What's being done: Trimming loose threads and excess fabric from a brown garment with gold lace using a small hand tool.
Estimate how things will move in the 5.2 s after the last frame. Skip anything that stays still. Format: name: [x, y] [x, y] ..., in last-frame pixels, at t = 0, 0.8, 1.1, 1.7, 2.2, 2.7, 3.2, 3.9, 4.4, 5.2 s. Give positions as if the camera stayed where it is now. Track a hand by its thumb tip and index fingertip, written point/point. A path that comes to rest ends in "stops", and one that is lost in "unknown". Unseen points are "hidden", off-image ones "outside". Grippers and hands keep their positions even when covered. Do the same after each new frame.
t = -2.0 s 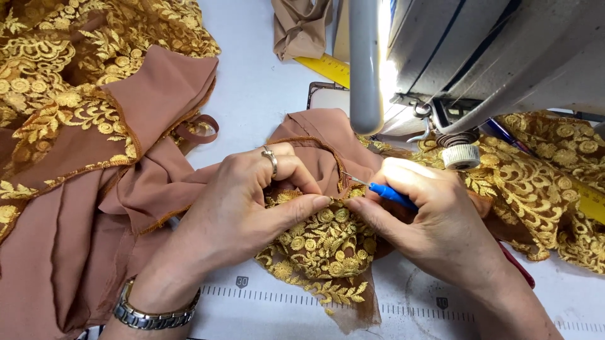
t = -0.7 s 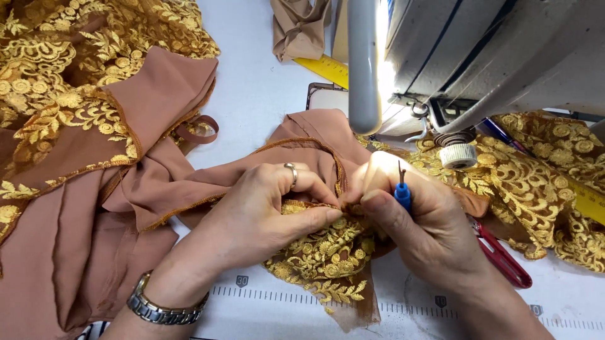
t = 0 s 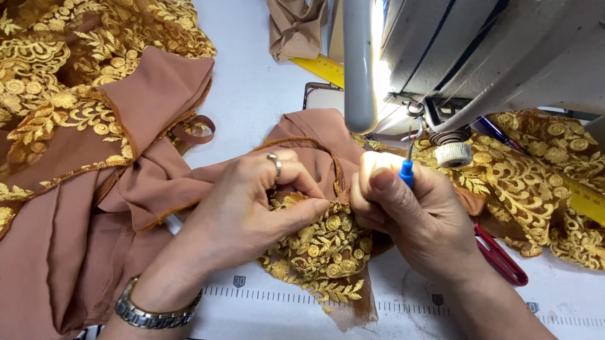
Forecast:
blue seam ripper: [406, 171] [403, 177] [420, 163] [386, 182] [382, 182] [386, 215] [384, 218] [382, 219] stops
brown garment with gold lace: [323, 231] [324, 241] [321, 221] [327, 216] [321, 209] [317, 215] stops
left hand: [327, 203]/[321, 211] [339, 213]/[338, 216] [318, 193]/[310, 198] [320, 189]/[315, 198] [308, 168]/[312, 181] [311, 173]/[323, 186] [315, 176]/[328, 187] [310, 175]/[328, 187] [316, 177]/[323, 194] [314, 177]/[323, 194]
right hand: [376, 174]/[385, 213] [371, 179]/[380, 220] [388, 168]/[401, 208] [358, 187]/[371, 192] [380, 189]/[359, 185] [350, 196]/[327, 167] [346, 198]/[326, 171] [345, 200]/[325, 173] stops

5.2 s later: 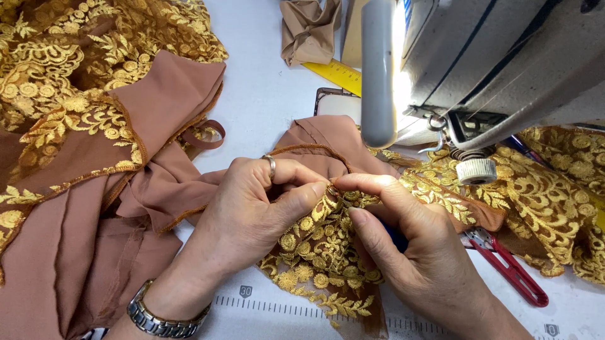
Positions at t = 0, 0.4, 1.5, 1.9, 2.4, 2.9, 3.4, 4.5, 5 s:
blue seam ripper: [392, 234] [388, 231] [389, 234] [408, 228] [380, 211] [392, 197] [398, 226] stops
left hand: [324, 187]/[333, 204] [324, 187]/[333, 203] [322, 184]/[330, 207] [325, 190]/[333, 203] [336, 199]/[320, 215] [331, 188]/[322, 205] [320, 178]/[328, 192] [321, 181]/[331, 196] [319, 182]/[328, 199]
right hand: [354, 214]/[334, 185] [352, 213]/[333, 190] [349, 213]/[333, 189] [371, 206]/[349, 177] [344, 211]/[345, 216] [356, 192]/[350, 186] [361, 204]/[344, 182] [354, 207]/[341, 187] [356, 204]/[339, 188]

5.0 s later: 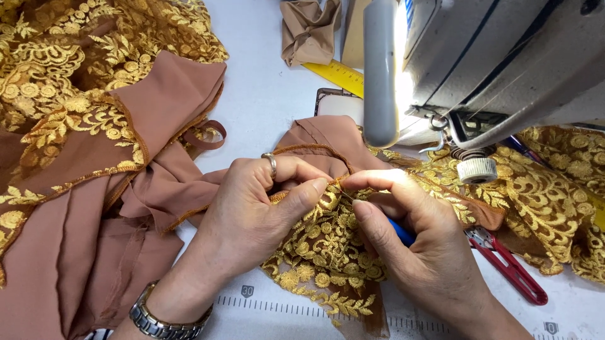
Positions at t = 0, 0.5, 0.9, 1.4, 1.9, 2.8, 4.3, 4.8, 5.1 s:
left hand: [321, 185]/[331, 201] [323, 182]/[332, 200] [323, 182]/[332, 202] [321, 182]/[332, 200] [322, 183]/[334, 200] [324, 186]/[335, 204] [334, 201]/[338, 202] stops
right hand: [358, 207]/[341, 191] [357, 208]/[342, 191] [358, 208]/[341, 191] [363, 207]/[345, 190] [361, 207]/[344, 189] [360, 208]/[345, 193] [354, 218]/[349, 193] stops

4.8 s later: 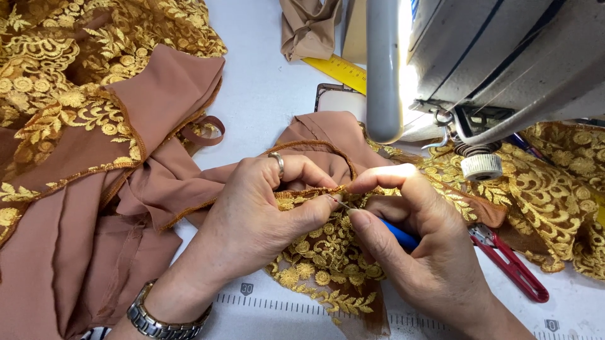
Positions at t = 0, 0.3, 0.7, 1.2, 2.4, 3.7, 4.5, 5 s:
blue seam ripper: [393, 230] [392, 231] [405, 226] [402, 228] [397, 197] [397, 225] [393, 224] [387, 223]
brown garment with gold lace: [327, 236] [326, 235] [329, 229] [329, 229] [329, 223] [324, 224] stops
left hand: [335, 200]/[338, 201] [331, 197]/[335, 198] [332, 189]/[338, 188] [334, 190]/[339, 192] [321, 183]/[323, 206] [318, 178]/[339, 188] [321, 181]/[338, 191] [324, 182]/[331, 199]
right hand: [355, 215]/[349, 192] [353, 217]/[349, 195] [364, 205]/[350, 185] [363, 207]/[349, 183] [366, 188]/[365, 196] [355, 204]/[342, 182] [353, 204]/[339, 188] [351, 208]/[338, 191]

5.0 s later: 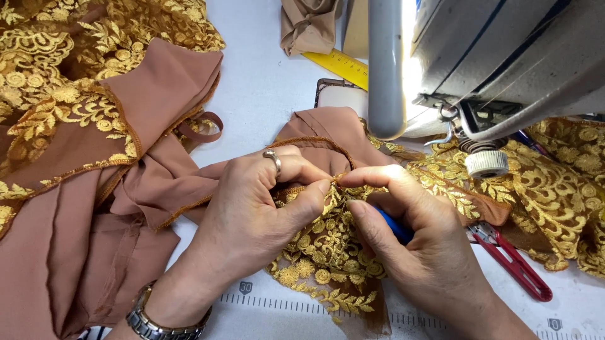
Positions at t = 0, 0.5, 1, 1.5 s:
left hand: [325, 181]/[333, 198] [326, 180]/[334, 197] [320, 181]/[327, 204] [321, 183]/[325, 208]

